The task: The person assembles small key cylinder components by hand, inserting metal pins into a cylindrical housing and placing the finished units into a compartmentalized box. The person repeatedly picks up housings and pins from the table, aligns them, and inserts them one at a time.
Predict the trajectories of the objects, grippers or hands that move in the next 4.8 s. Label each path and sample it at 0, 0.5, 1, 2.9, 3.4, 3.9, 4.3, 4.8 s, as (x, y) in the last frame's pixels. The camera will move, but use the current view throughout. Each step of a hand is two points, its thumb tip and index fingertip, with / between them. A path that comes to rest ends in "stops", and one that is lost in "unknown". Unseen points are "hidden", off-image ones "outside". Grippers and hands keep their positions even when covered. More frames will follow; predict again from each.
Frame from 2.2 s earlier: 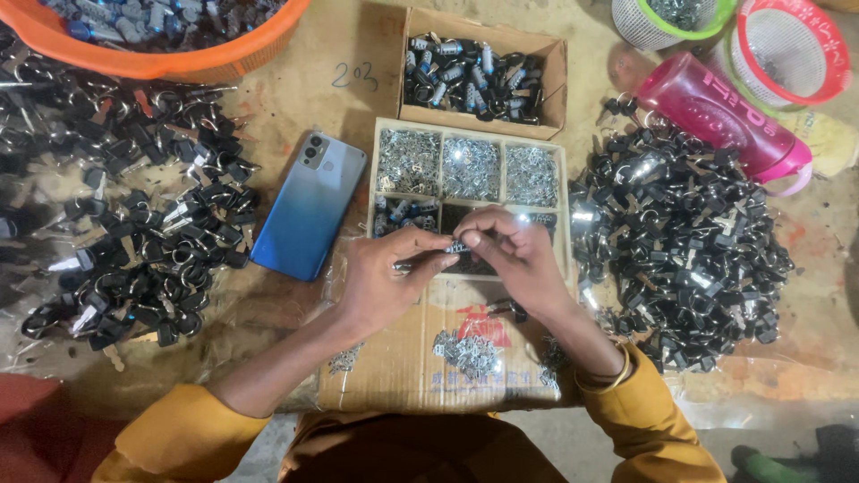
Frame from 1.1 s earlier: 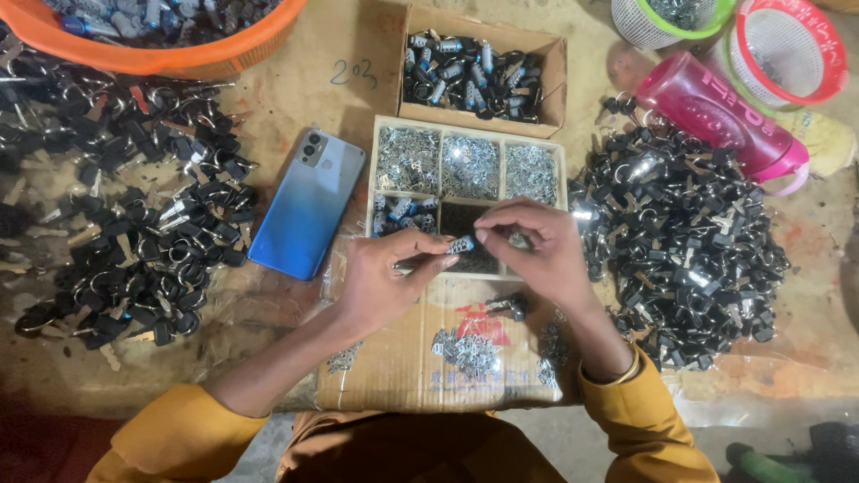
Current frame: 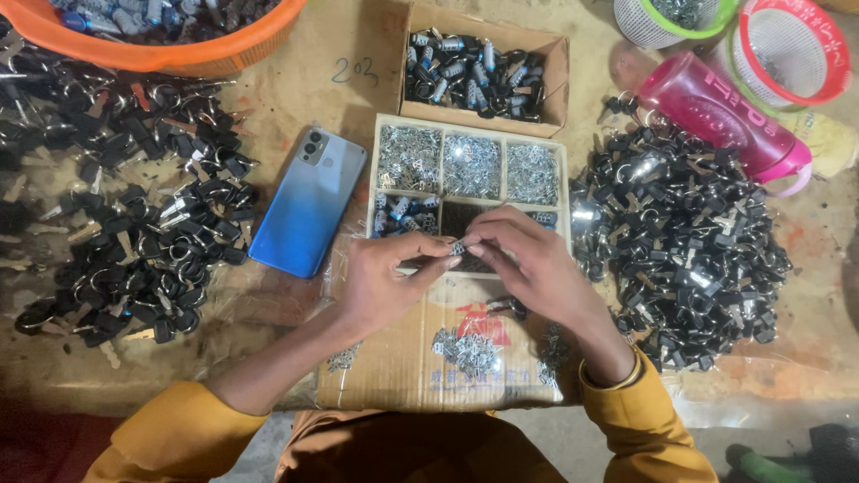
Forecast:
silver lock cylinder with blue end: (458, 247) (461, 247) (462, 245) (363, 426) (332, 428) (361, 417) (400, 406) (398, 410)
left hand: (448, 261)/(446, 247) (446, 262)/(445, 251) (448, 260)/(446, 247) (356, 443)/(343, 438) (328, 443)/(313, 436) (358, 431)/(345, 413) (393, 422)/(386, 403) (389, 427)/(383, 407)
right hand: (473, 254)/(470, 240) (481, 246)/(471, 233) (504, 241)/(484, 210) unknown

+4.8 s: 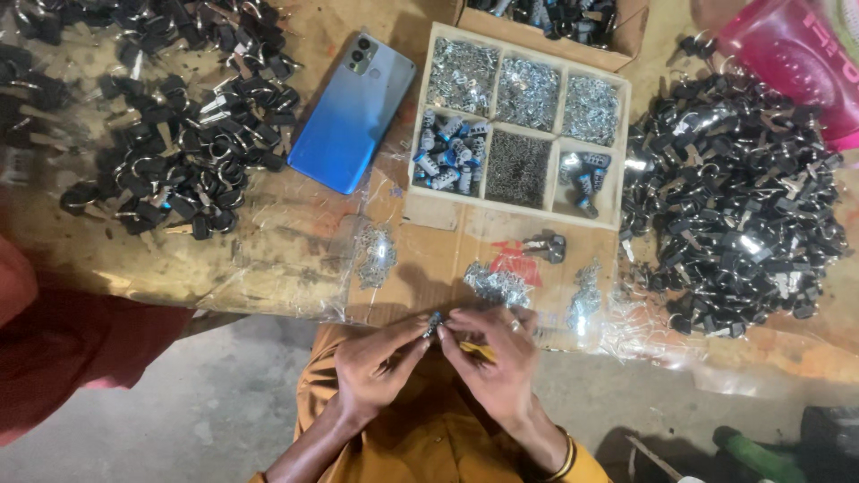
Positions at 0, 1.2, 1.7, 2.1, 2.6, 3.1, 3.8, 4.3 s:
silver lock cylinder with blue end: (432, 325) (418, 323) (435, 324) (443, 328) (459, 334) (453, 325) (451, 327) (450, 332)
left hand: (422, 341)/(418, 320) (414, 339)/(407, 322) (428, 338)/(422, 322) (439, 342)/(432, 326) (451, 347)/(446, 329) (445, 340)/(441, 324) (439, 341)/(437, 322) (441, 346)/(440, 329)
right hand: (446, 334)/(458, 315) (463, 349)/(466, 334) (464, 332)/(464, 323) (459, 340)/(465, 326) (558, 313)/(576, 292) (523, 357)/(536, 347) (471, 337)/(473, 323) (481, 340)/(482, 319)

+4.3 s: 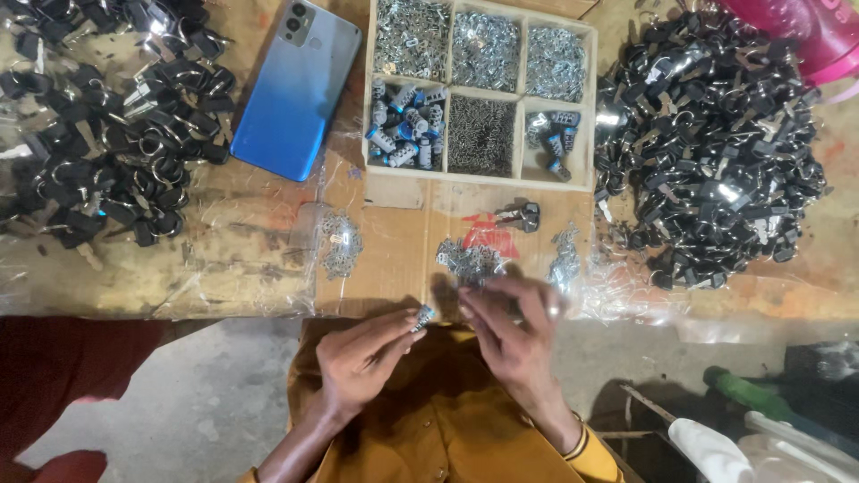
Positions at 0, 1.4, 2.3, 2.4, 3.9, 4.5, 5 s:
silver lock cylinder with blue end: (421, 318) (410, 309) (382, 324) (349, 325) (362, 327) (344, 330) (313, 324)
left hand: (413, 333)/(410, 317) (403, 326)/(395, 308) (373, 340)/(367, 323) (347, 341)/(336, 324) (358, 346)/(349, 325) (346, 344)/(336, 327) (312, 344)/(296, 326)
right hand: (456, 321)/(455, 300) (464, 327)/(464, 319) (409, 324)/(391, 300) (382, 318)/(362, 282) (372, 348)/(371, 327) (355, 341)/(346, 329) (346, 334)/(332, 298)

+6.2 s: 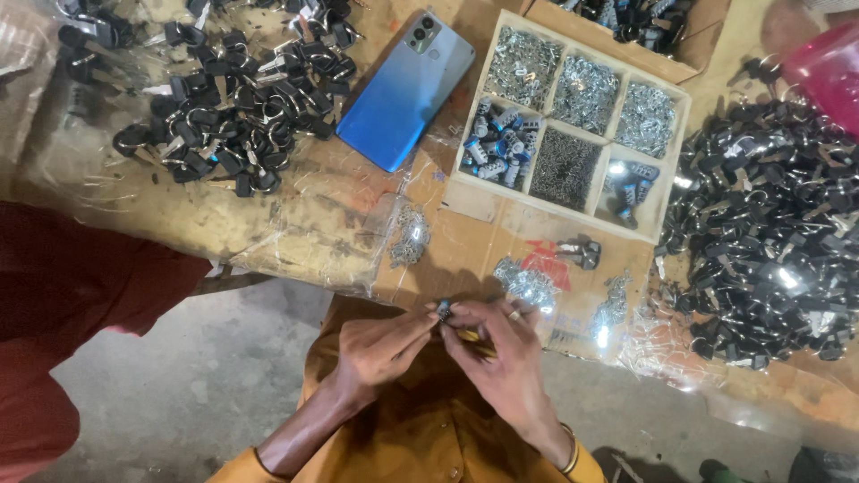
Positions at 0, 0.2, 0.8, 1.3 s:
silver lock cylinder with blue end: (443, 311) (450, 327) (467, 345) (464, 331)
black-headed keys on a ring: (581, 251) (581, 251) (581, 251) (604, 255)
left hand: (431, 329)/(430, 315) (438, 340)/(438, 320) (462, 351)/(449, 342) (458, 334)/(420, 336)
right hand: (447, 334)/(459, 311) (462, 344)/(465, 309) (483, 362)/(480, 335) (607, 278)/(603, 260)

